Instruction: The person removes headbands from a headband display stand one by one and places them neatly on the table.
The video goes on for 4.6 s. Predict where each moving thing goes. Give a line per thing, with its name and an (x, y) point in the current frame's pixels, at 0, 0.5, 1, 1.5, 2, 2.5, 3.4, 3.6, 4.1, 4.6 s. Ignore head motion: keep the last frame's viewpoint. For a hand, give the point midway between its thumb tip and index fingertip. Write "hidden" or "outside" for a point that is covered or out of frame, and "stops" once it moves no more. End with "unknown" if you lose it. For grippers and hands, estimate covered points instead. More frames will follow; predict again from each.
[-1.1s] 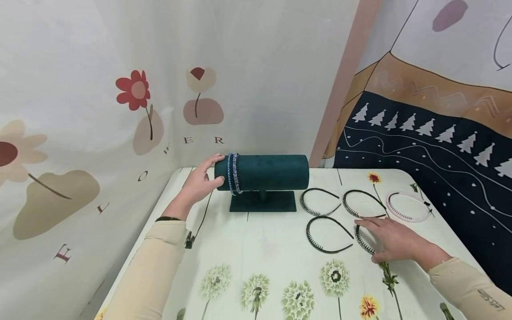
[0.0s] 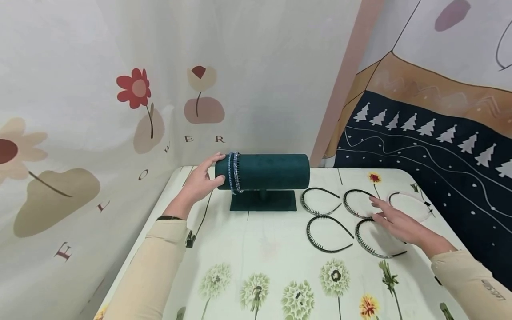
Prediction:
right hand: (364, 206) (342, 198) (326, 187) (319, 173) (300, 157) (245, 161) (225, 163) (225, 162) (226, 160) (229, 165)

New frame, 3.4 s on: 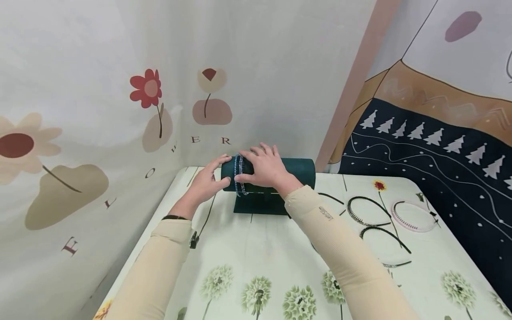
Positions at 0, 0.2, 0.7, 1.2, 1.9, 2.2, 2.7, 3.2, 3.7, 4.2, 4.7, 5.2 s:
toothed headband with blue-silver rhinestones: (242, 175) (241, 175) (243, 175) (244, 176) (258, 176) (265, 175) (267, 175) (277, 175) (279, 174) (282, 175) (289, 174) (294, 174)
right hand: (231, 164) (231, 164) (233, 162) (235, 166) (247, 167) (254, 167) (256, 168) (266, 168) (268, 170) (270, 170) (277, 168) (283, 169)

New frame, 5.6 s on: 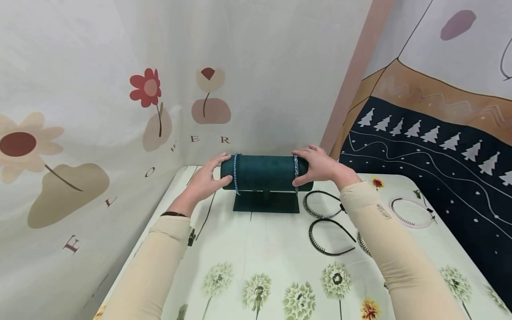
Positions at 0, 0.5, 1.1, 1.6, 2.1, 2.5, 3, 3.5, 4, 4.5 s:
toothed headband with blue-silver rhinestones: (296, 172) (299, 173) (303, 173) (309, 172) (308, 171) (307, 171) (314, 171) (333, 171) (348, 176) (351, 184)
right hand: (286, 167) (288, 168) (291, 170) (297, 170) (298, 167) (298, 167) (306, 165) (326, 164) (336, 173) (337, 183)

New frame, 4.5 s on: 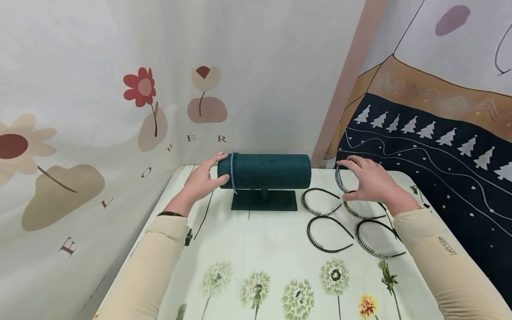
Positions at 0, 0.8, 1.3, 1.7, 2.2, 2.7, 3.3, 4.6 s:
toothed headband with blue-silver rhinestones: (348, 181) (358, 180) (394, 177) (424, 194) (443, 210) (438, 224) (427, 240) (424, 246)
right hand: (334, 180) (347, 181) (385, 179) (416, 194) (439, 212) (431, 224) (415, 240) (411, 249)

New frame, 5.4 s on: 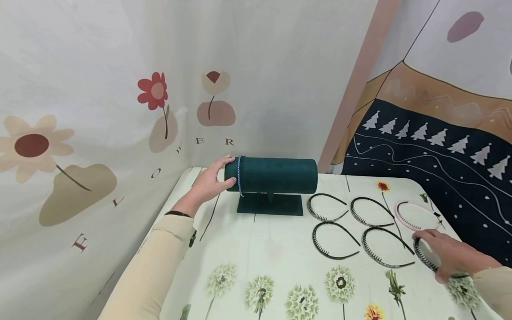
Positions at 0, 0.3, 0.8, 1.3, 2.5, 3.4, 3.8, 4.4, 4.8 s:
right hand: (418, 258) (418, 258) (418, 257) (419, 256) (424, 228) (393, 199) (386, 195) (362, 185) (354, 181)

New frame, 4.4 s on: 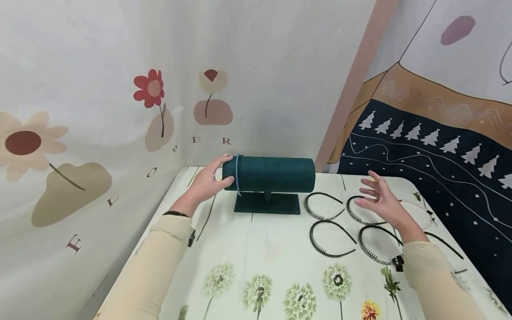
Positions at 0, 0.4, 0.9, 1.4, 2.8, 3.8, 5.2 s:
thin blue beaded headband: (237, 175) (237, 175) (237, 175) (237, 175) (237, 175) (236, 176) (258, 176)
right hand: (359, 184) (351, 180) (349, 168) (335, 155) (260, 146) (228, 167) (248, 165)

